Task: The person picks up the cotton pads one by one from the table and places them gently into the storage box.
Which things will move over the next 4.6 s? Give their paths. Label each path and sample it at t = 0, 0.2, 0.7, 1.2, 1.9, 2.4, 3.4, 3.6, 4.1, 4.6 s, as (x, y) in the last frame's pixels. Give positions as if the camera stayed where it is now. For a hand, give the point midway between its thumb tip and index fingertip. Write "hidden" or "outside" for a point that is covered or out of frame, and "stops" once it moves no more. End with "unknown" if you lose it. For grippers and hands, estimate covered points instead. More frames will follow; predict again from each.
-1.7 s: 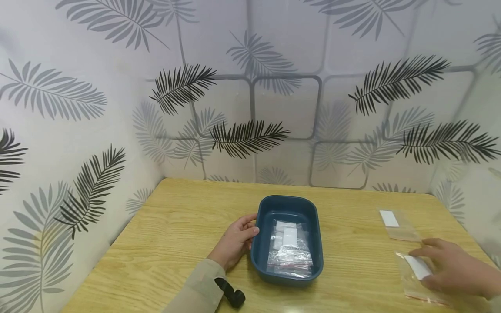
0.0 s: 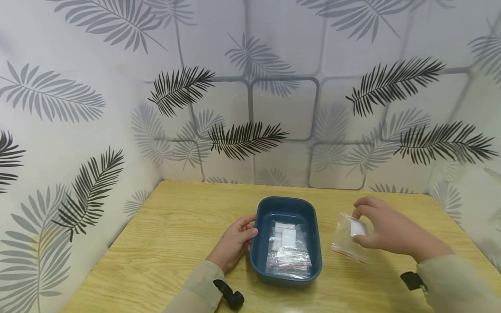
cotton pad in clear zip bag: (352, 237) (339, 235) (312, 231) (294, 232) (293, 249) stops
cotton pad in clear zip bag: (393, 224) (393, 224) (393, 224) (393, 224) (393, 224) (392, 224) (390, 224) (388, 226) (387, 230) (386, 233)
right hand: (346, 225) (335, 221) (312, 218) (295, 218) (308, 213) (337, 211) (378, 216) (374, 220) (373, 224) (373, 230)

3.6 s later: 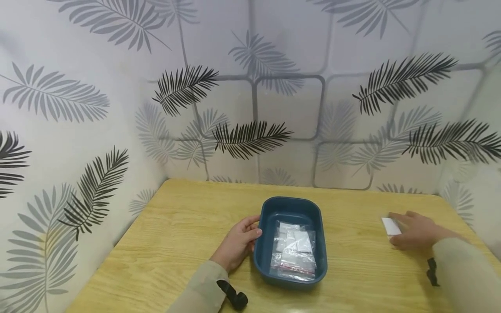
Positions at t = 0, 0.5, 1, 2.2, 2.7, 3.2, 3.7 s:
cotton pad in clear zip bag: (395, 228) (395, 232) (393, 235) (388, 240) (372, 234) (345, 226) (310, 224)
right hand: (381, 221) (380, 225) (380, 231) (377, 232) (360, 224) (335, 216) (305, 215)

